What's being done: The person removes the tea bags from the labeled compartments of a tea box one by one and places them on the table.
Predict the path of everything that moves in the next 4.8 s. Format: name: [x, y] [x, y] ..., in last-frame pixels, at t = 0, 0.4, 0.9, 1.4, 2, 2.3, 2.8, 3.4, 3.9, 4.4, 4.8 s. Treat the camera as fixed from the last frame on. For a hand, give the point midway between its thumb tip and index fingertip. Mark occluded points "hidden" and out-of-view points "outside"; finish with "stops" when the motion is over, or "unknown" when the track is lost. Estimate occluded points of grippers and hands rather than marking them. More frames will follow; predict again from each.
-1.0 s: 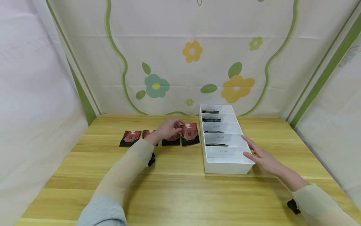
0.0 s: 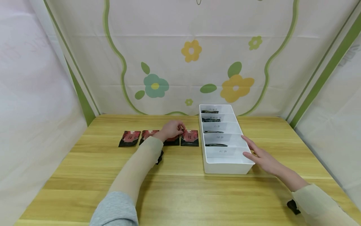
left hand: [184, 132] [183, 131] [188, 139] [189, 139] [190, 131] [198, 137] [211, 147] [212, 146] [211, 146] [212, 147] [213, 143]

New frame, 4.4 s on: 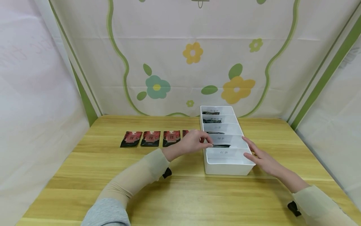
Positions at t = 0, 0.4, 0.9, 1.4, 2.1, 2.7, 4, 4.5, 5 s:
green tea bag: [220, 146] [219, 144] [218, 140] [211, 131] [177, 137] [146, 145] [122, 161] stops
left hand: [213, 147] [214, 143] [213, 136] [203, 125] [169, 129] [139, 136] [118, 153] stops

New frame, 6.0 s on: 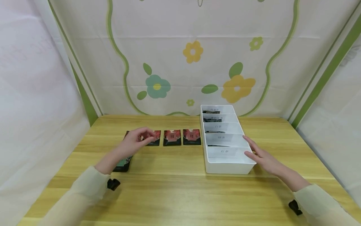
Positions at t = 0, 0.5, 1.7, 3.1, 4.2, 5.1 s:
green tea bag: [217, 146] [217, 146] [217, 146] [217, 133] [181, 138] [146, 152]
left hand: [154, 138] [185, 133] [216, 146] [209, 128] [170, 135] [139, 144]

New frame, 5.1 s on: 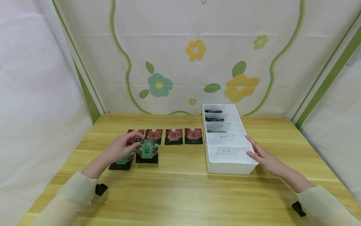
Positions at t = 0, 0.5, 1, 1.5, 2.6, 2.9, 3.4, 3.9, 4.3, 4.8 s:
left hand: [141, 143] [144, 147] [146, 149] [145, 151] [154, 140] [165, 135] [189, 126] [207, 128] [211, 129] [212, 130]

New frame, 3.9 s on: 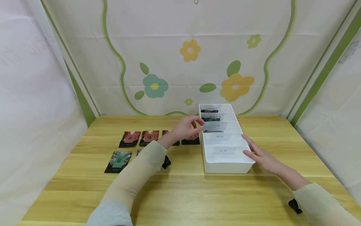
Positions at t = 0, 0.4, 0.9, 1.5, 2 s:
white and black tea bag: [213, 131] [213, 131] [214, 129] [213, 125] [208, 126]
left hand: [203, 128] [208, 129] [209, 130] [207, 122] [199, 121]

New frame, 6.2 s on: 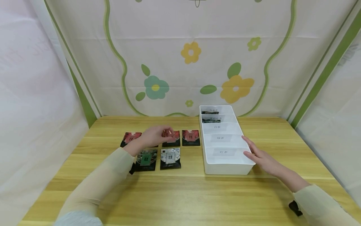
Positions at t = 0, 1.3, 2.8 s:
left hand: [173, 138] [204, 119] [205, 113]

